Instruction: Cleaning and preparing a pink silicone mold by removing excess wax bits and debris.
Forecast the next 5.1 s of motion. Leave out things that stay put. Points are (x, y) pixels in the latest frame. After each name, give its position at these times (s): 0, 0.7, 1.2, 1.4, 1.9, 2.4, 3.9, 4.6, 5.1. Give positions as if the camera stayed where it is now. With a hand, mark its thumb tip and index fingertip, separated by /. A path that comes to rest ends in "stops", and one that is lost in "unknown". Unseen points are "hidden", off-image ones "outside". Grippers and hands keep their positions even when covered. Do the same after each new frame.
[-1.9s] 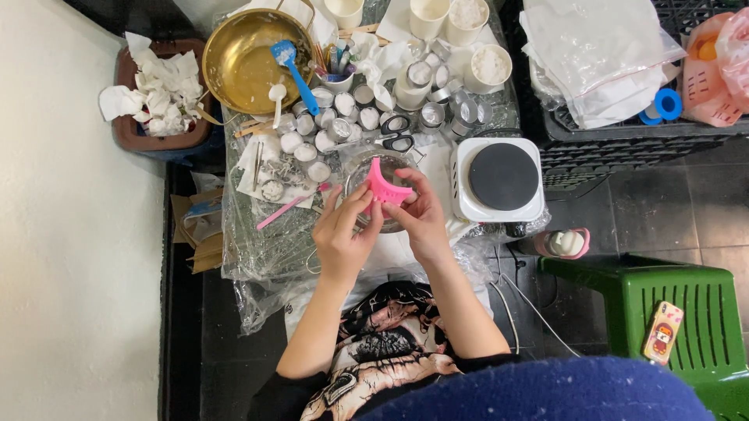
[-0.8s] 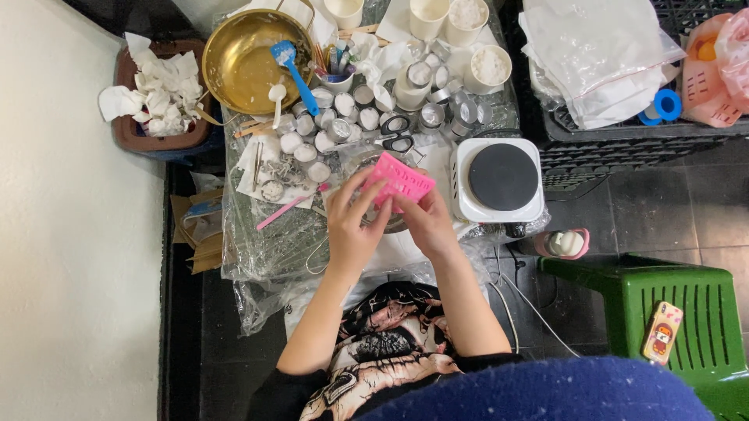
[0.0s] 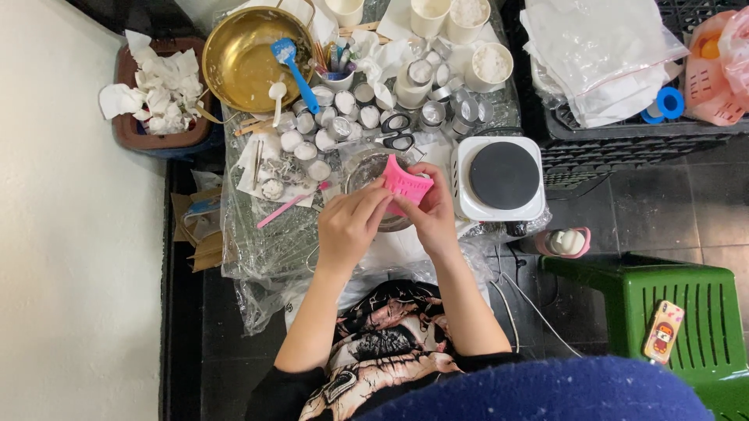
pink silicone mold: (404, 186) (400, 182) (400, 181) (398, 181) (403, 182) (405, 179) (390, 187) (374, 188) (373, 182)
left hand: (386, 198)/(384, 191) (386, 201)/(382, 196) (387, 201)/(379, 187) (389, 202)/(380, 181) (384, 202)/(381, 181) (385, 199)/(381, 187) (369, 196)/(360, 174) (373, 201)/(369, 186) (368, 200)/(364, 188)
right hand: (396, 196)/(411, 171) (401, 193)/(414, 169) (401, 192)/(412, 169) (403, 194)/(414, 169) (398, 196)/(414, 162) (401, 195)/(418, 163) (390, 195)/(389, 183) (388, 193)/(384, 185) (393, 195)/(396, 185)

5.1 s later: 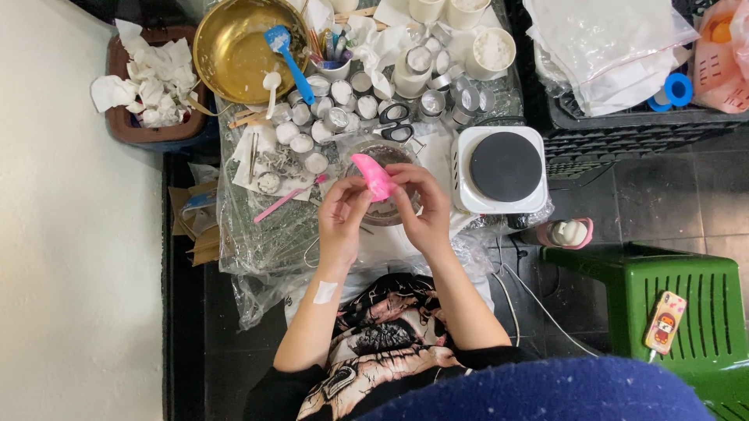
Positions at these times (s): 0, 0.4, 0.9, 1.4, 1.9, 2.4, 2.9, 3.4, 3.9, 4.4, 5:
pink silicone mold: (373, 177) (367, 179) (367, 183) (368, 184) (366, 184) (368, 184) (368, 184) (373, 187) (330, 202) (234, 237) (243, 221)
small white wax piece: hidden hidden hidden hidden hidden hidden hidden (392, 187) (362, 179) hidden hidden
left hand: (368, 195)/(364, 182) (370, 197)/(358, 180) (372, 201)/(359, 185) (371, 203)/(361, 191) (370, 203)/(361, 191) (373, 203)/(362, 193) (378, 205)/(364, 194) (381, 207)/(366, 193) (315, 220)/(297, 215) (195, 240)/(188, 238) (209, 225)/(206, 219)
right hand: (393, 190)/(396, 179) (377, 199)/(386, 184) (377, 201)/(386, 183) (383, 198)/(388, 184) (383, 199)/(387, 184) (386, 197)/(387, 181) (390, 193)/(389, 182) (400, 189)/(393, 183) (373, 179)/(367, 177) (264, 187)/(270, 184) (269, 182)/(265, 177)

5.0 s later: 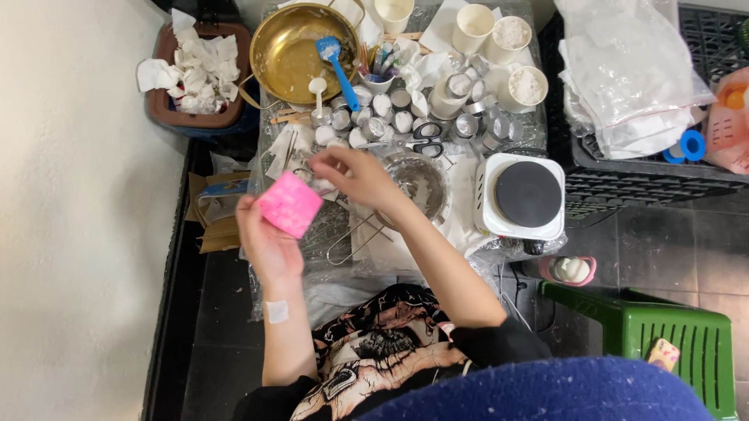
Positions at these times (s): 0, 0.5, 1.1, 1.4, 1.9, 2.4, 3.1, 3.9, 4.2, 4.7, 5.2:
pink silicone mold: (289, 205) (401, 185) (398, 183) (399, 182) (403, 182) (404, 191) (409, 203) stops
left hand: (258, 203)/(255, 197) (383, 204)/(370, 178) (395, 204)/(389, 188) (396, 206)/(389, 190) (400, 209)/(395, 194) (393, 211)/(391, 196) (396, 214)/(396, 203) (396, 211)/(396, 199) (397, 211)/(395, 197) (396, 212)/(390, 199) (389, 210)/(384, 196)
right hand: (319, 171)/(314, 166) (418, 177)/(411, 169) (410, 204)/(416, 187) (413, 206)/(417, 190) (415, 209)/(421, 193) (415, 215)/(414, 200) (415, 220)/(419, 208) (412, 215)/(418, 204) (412, 215)/(413, 203) (416, 215)/(419, 207) (424, 211)/(426, 206)

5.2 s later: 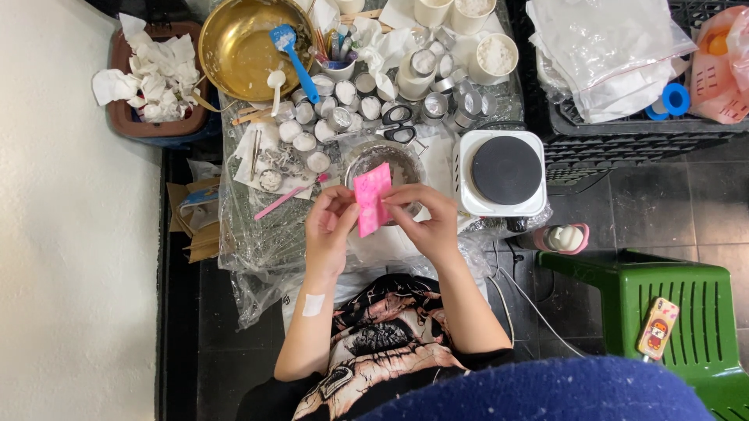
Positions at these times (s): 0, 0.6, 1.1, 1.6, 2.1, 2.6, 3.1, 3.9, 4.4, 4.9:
pink silicone mold: (373, 199) (362, 200) (370, 193) (363, 183) (365, 188) (363, 191) (338, 195) (345, 189) (358, 187) (362, 185)
left hand: (356, 207)/(350, 193) (336, 197)/(351, 183) (342, 196)/(351, 180) (353, 200)/(344, 190) (360, 204)/(341, 187) (355, 204)/(334, 187) (321, 196)/(311, 181) (325, 198)/(321, 180) (360, 208)/(343, 180) (365, 206)/(350, 183)
right hand: (390, 205)/(391, 200) (380, 210)/(393, 178) (384, 205)/(384, 188) (366, 213)/(372, 193) (381, 200)/(377, 193) (394, 190)/(388, 194) (398, 188)/(389, 182) (378, 199)/(378, 186) (377, 202)/(379, 187) (379, 204)/(382, 193)

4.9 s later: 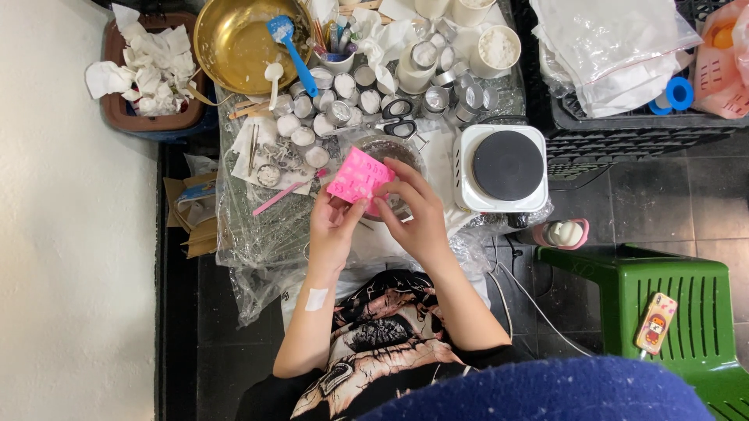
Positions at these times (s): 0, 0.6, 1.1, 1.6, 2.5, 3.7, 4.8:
pink silicone mold: (360, 181) (360, 182) (362, 182) (352, 183) (206, 214) (334, 193) (341, 197)
left hand: (363, 202)/(348, 179) (368, 204)/(347, 183) (373, 207)/(347, 186) (360, 204)/(332, 180) (208, 231)/(180, 213) (348, 210)/(338, 192) (360, 212)/(346, 194)
right hand: (377, 201)/(381, 190) (377, 201)/(383, 188) (380, 198)/(383, 187) (396, 188)/(390, 186) (270, 192)/(276, 189) (363, 208)/(360, 193) (371, 197)/(368, 188)

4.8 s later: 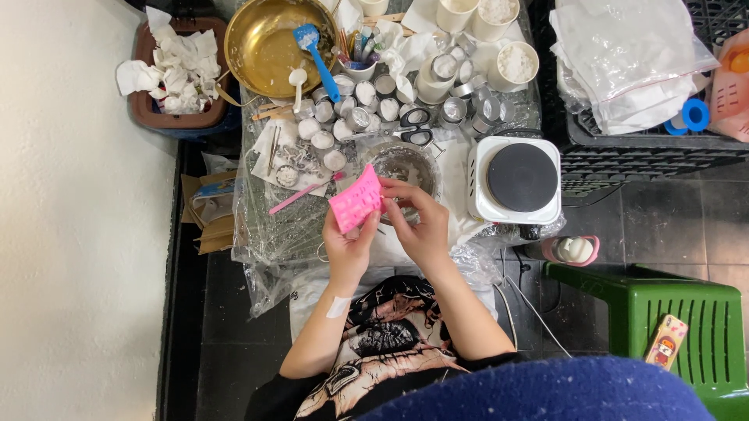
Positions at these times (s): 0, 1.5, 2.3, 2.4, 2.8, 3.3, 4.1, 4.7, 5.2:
pink silicone mold: (357, 199) (232, 201) (340, 192) (342, 192) (346, 200) (340, 198) (349, 195) (362, 183) (361, 181)
left hand: (374, 215)/(361, 196) (249, 211)/(228, 203) (362, 199)/(358, 181) (361, 199)/(354, 183) (364, 207)/(358, 199) (359, 204)/(351, 194) (364, 207)/(359, 186) (357, 202)/(354, 181) (358, 202)/(353, 181)
right hand: (386, 199)/(384, 190) (282, 173)/(279, 170) (375, 191)/(373, 176) (374, 192)/(372, 178) (378, 196)/(376, 187) (386, 189)/(380, 188) (383, 195)/(379, 181) (401, 179)/(406, 172) (385, 193)/(386, 181)

